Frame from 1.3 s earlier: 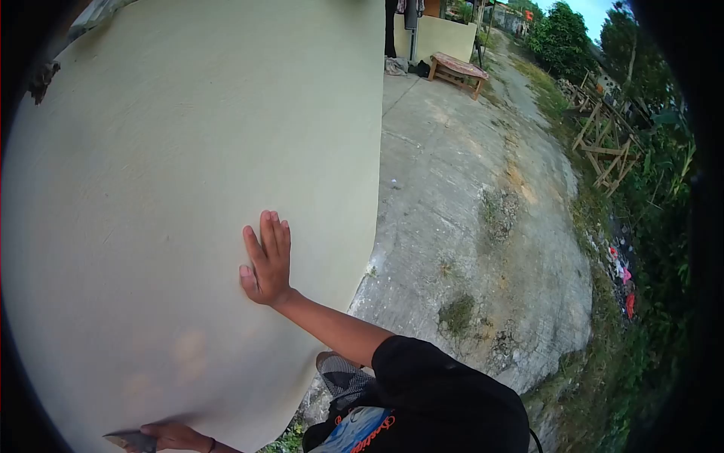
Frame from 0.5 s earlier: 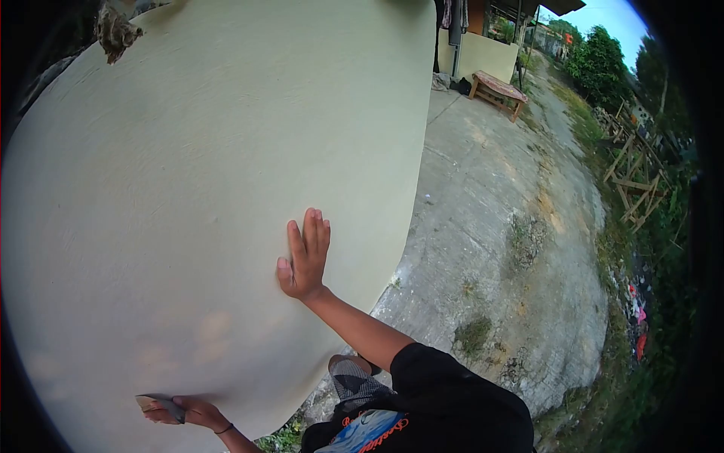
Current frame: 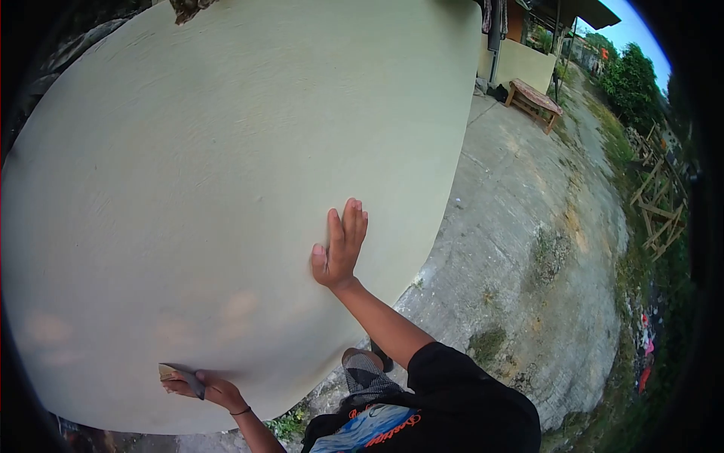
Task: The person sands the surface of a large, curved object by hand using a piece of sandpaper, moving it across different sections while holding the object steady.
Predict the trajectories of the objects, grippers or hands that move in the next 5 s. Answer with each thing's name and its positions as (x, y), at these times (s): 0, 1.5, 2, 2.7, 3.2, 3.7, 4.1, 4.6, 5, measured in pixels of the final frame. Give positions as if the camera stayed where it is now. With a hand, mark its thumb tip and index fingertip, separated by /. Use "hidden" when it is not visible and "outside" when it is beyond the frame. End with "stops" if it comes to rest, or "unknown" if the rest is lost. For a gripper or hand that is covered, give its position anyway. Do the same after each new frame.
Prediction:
gray and tan sandpaper sheet: (181, 378) (85, 409) hidden (238, 406) (273, 384) (398, 231) (334, 135) (296, 162) (244, 217)
left hand: (197, 371)/(170, 375) (95, 404)/(83, 406) unknown
right hand: (321, 244)/(337, 208) (320, 244)/(333, 211) (319, 246)/(331, 213) (284, 357)/(275, 343) (279, 375)/(275, 369) (389, 249)/(392, 226) (312, 157)/(350, 115) (275, 180)/(286, 125) (245, 237)/(215, 214)

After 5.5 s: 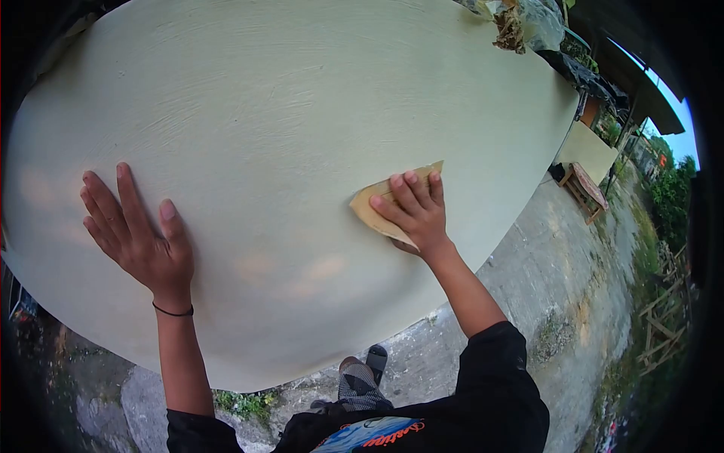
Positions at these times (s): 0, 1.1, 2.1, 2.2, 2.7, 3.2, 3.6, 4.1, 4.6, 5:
gray and tan sandpaper sheet: (393, 202) (471, 117) (466, 93) (526, 102) (525, 126) (519, 109) (483, 93) (474, 87) (444, 58) (350, 52)
right hand: (401, 197)/(401, 166) (452, 123)/(461, 89) (447, 109)/(448, 72) (486, 95)/(495, 80) (502, 125)/(509, 126) (489, 107)/(506, 110) (465, 108)/(488, 83) (455, 105)/(476, 70) (412, 78)/(427, 45) (336, 94)/(319, 45)

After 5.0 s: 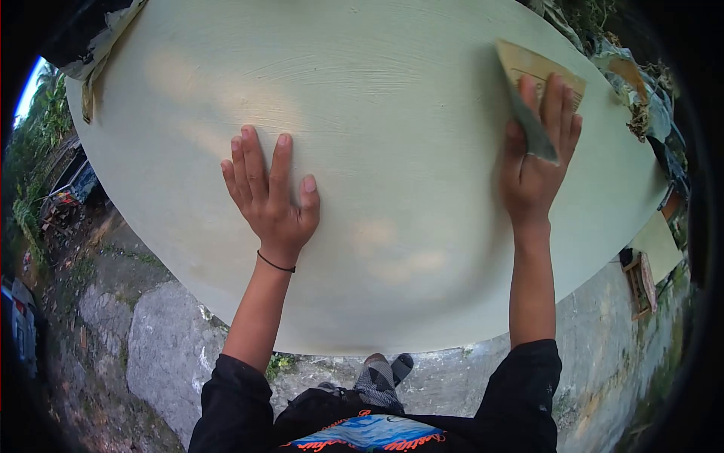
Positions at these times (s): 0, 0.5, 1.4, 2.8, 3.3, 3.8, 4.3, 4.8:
gray and tan sandpaper sheet: (537, 95) (565, 126) (580, 94) (471, 201) (471, 219) (509, 194) (453, 139) (562, 168)
right hand: (514, 121)/(519, 79) (535, 149)/(567, 118) (560, 91)/(579, 56) (461, 213)/(466, 180) (465, 225)/(471, 195) (493, 201)/(508, 166) (449, 158)/(437, 115) (542, 170)/(556, 137)

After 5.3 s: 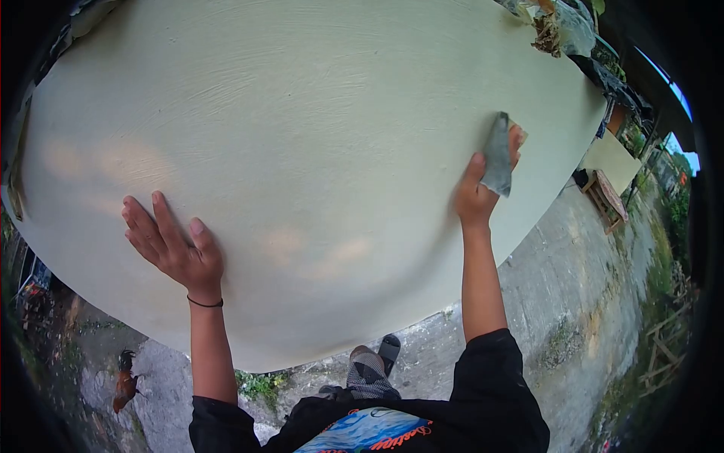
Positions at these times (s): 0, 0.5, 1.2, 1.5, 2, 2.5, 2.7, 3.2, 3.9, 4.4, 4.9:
gray and tan sandpaper sheet: (500, 153) (496, 155) (427, 204) (492, 155) (450, 190) (412, 215) (502, 164) (321, 351) (347, 362) (299, 353) (142, 300)
left hand: (191, 221)/(158, 189) (190, 222)/(158, 190) (189, 223)/(156, 193) (190, 222)/(157, 192) (190, 223)/(158, 194) (190, 223)/(158, 195) (188, 224)/(158, 196) (207, 250)/(166, 233) (329, 370)/(334, 371) (296, 365)/(305, 363) (162, 296)/(141, 296)
right hand: (480, 152)/(505, 128) (480, 160)/(501, 133) (421, 203)/(436, 170) (466, 159)/(490, 139) (435, 191)/(455, 160) (391, 224)/(412, 192) (470, 165)/(470, 155) (333, 359)/(328, 348) (358, 348)/(349, 343) (362, 339)/(353, 329) (437, 237)/(466, 225)

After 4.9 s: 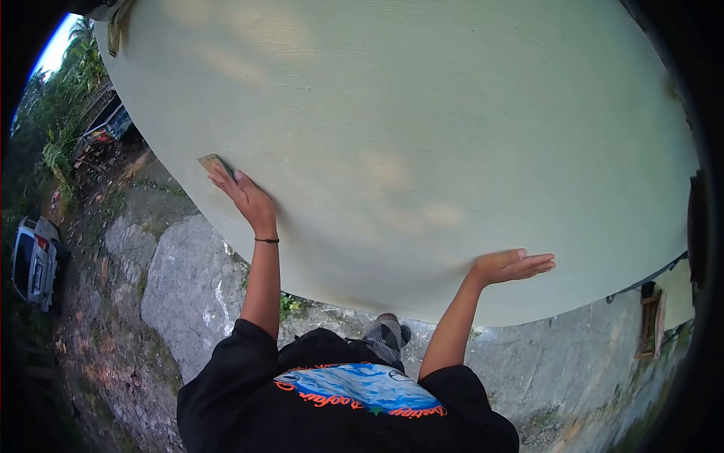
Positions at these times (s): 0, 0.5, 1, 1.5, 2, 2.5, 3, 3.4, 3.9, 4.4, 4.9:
gray and tan sandpaper sheet: (216, 168) (193, 125) (177, 113) (139, 84) (131, 67) (128, 98) (140, 99) (126, 104) (148, 107) (142, 118) (138, 127)
left hand: (240, 172)/(217, 164) (256, 125)/(187, 121) (199, 107)/(168, 105) (163, 84)/(165, 74) (161, 70)/(161, 63) (148, 98)/(157, 103) (156, 98)/(154, 102) (141, 104)/(150, 113) (163, 111)/(166, 112) (160, 117)/(157, 118) (159, 122)/(161, 127)
right hand: (527, 251)/(554, 256) (525, 254)/(551, 254) (524, 255)/(551, 255) (525, 253)/(551, 255) (524, 254)/(550, 254) (525, 254)/(550, 254) (525, 255)/(549, 255) (526, 255)/(549, 255) (528, 251)/(553, 255) (374, 64)/(354, 2) (388, 64)/(368, 13)

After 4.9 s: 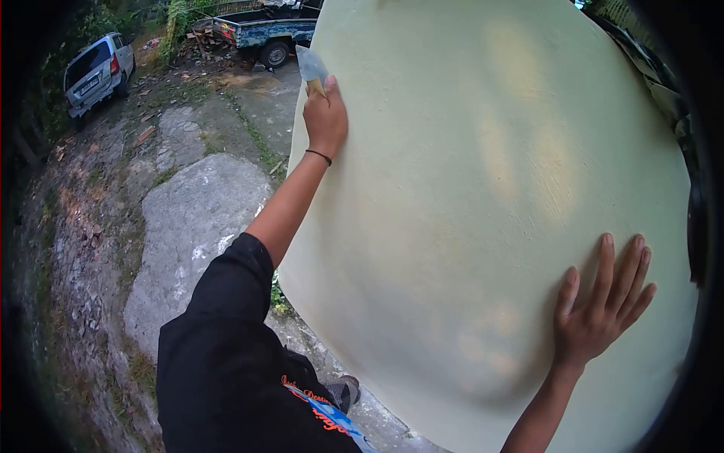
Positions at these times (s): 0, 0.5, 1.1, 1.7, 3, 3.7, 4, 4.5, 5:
gray and tan sandpaper sheet: (312, 69) (318, 77) (409, 198) (423, 157) (357, 204) (302, 119) (314, 119) (337, 157) (322, 182)
left hand: (339, 88)/(330, 91) (342, 95)/(339, 104) (410, 203)/(412, 166) (426, 184)/(440, 149) (377, 221)/(361, 188) (323, 136)/(324, 152) (341, 144)/(331, 142) (349, 168)/(332, 142) (337, 194)/(327, 186)

